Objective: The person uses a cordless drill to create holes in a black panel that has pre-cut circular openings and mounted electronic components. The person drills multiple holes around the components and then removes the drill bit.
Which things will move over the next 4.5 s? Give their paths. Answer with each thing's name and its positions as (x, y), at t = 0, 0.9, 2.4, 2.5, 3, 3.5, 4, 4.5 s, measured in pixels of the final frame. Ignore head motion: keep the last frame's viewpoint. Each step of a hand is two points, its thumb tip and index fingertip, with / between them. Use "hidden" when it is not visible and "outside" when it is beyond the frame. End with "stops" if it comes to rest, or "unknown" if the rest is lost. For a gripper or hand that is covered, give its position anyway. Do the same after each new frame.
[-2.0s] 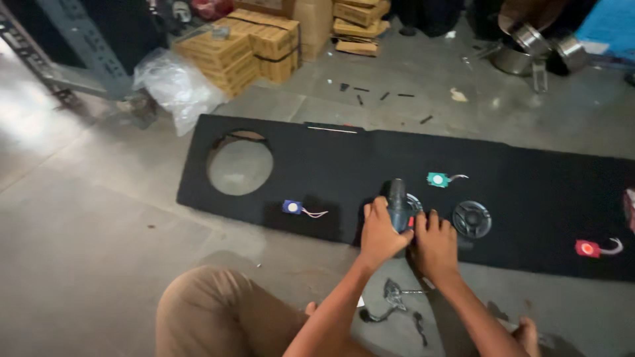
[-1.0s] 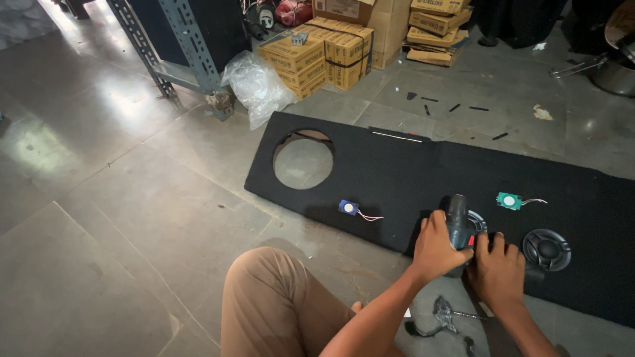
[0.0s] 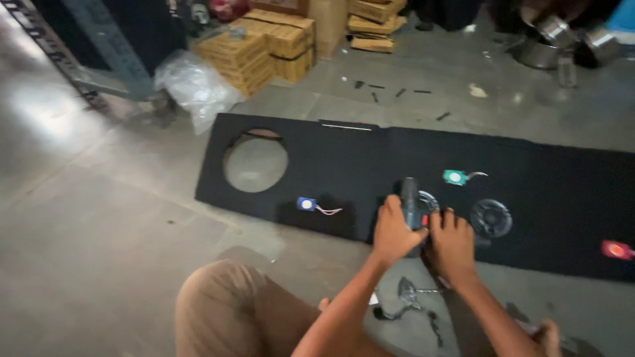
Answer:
left hand: (425, 228)/(400, 201) (432, 229)/(406, 200) (434, 228)/(409, 202) (434, 228)/(409, 201) (434, 230)/(408, 203) (438, 226)/(409, 202) (436, 220)/(410, 200) (436, 220)/(410, 200)

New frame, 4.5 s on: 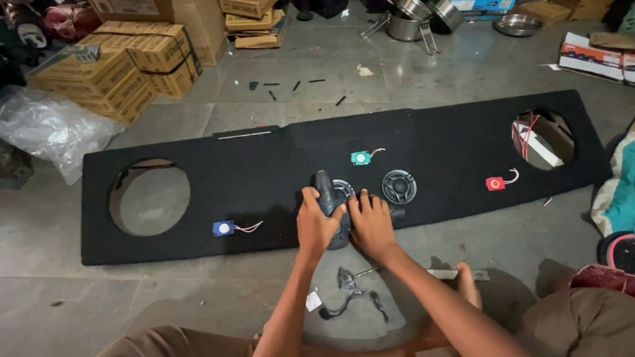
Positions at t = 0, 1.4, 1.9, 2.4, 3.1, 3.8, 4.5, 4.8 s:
left hand: (344, 205)/(316, 193) (345, 206)/(318, 193) (345, 205)/(318, 194) (345, 206)/(318, 194) (345, 205)/(319, 193) (345, 205)/(319, 193) (345, 205)/(318, 193) (320, 189)/(307, 188)

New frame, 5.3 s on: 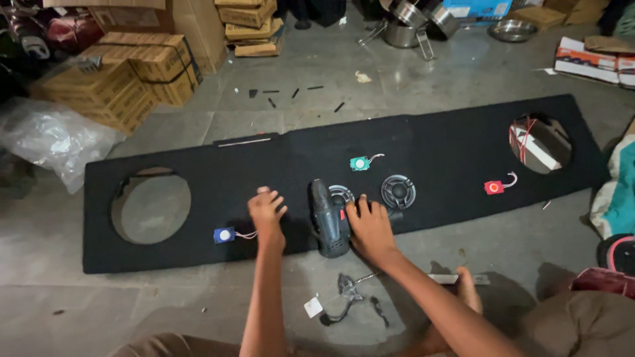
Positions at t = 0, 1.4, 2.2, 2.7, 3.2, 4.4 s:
left hand: (262, 191)/(269, 192) (291, 339)/(293, 331) (280, 344)/(280, 340) (283, 346)/(285, 343) (307, 257)/(301, 253) (295, 155)/(292, 147)

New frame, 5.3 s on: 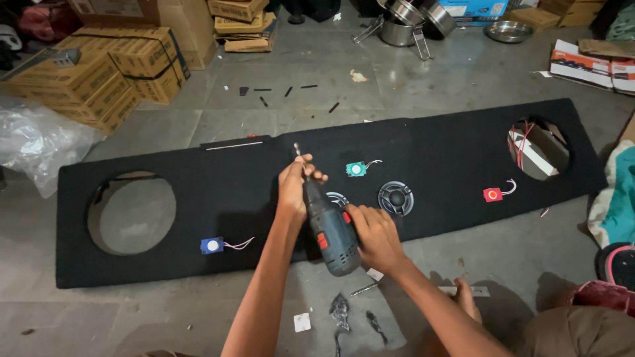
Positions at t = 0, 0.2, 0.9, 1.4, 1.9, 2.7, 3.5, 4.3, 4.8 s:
right hand: (356, 233)/(347, 205) (349, 235)/(348, 203) (342, 233)/(342, 199) (342, 234)/(344, 199) (346, 223)/(351, 191) (346, 227)/(350, 200) stops

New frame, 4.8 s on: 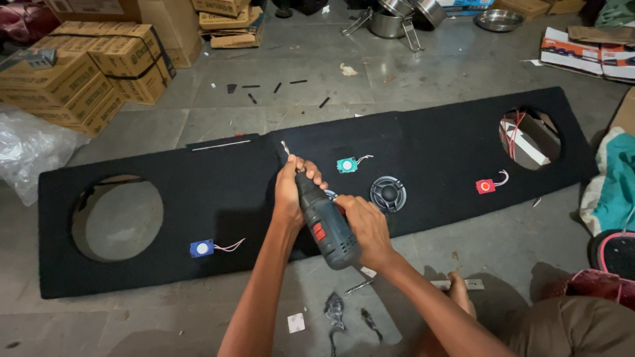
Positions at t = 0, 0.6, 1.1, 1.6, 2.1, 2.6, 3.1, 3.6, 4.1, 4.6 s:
dark cordless drill: (329, 224) (328, 230) (327, 241) (328, 233) (471, 150) (438, 164) (433, 165) (420, 154) (386, 130) (384, 133)
long silver drill bit: (287, 150) (287, 159) (284, 168) (292, 166) (397, 129) (377, 158) (374, 159) (366, 157) hidden hidden
left hand: (292, 155)/(301, 167) (299, 155)/(309, 176) (314, 176)/(307, 166) (319, 168)/(316, 178) (373, 168)/(357, 153) (351, 159)/(346, 157) (342, 162)/(324, 118) (338, 160)/(312, 122) stops
right hand: (334, 227)/(337, 200) (344, 224)/(331, 206) (338, 233)/(325, 221) (342, 235)/(329, 201) (442, 169)/(441, 153) (426, 181)/(422, 168) (419, 182)/(418, 152) (410, 178)/(410, 163) (402, 154)/(406, 134) (397, 155)/(404, 132)

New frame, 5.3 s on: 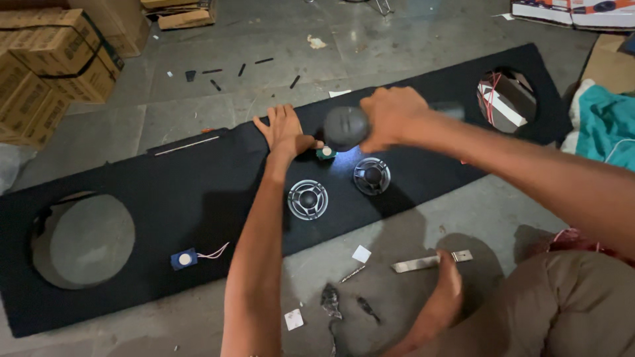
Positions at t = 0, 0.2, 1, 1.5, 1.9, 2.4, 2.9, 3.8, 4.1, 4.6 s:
dark cordless drill: (348, 127) (351, 115) (361, 108) (359, 108) stops
right hand: (369, 146)/(373, 117) (374, 137)/(376, 117) (384, 132)/(384, 114) (377, 132)/(378, 114) (379, 133)/(380, 114) (377, 133)/(381, 119) (376, 135)/(380, 117) (380, 138)/(382, 126) (378, 135)/(379, 120) (373, 137)/(378, 124)

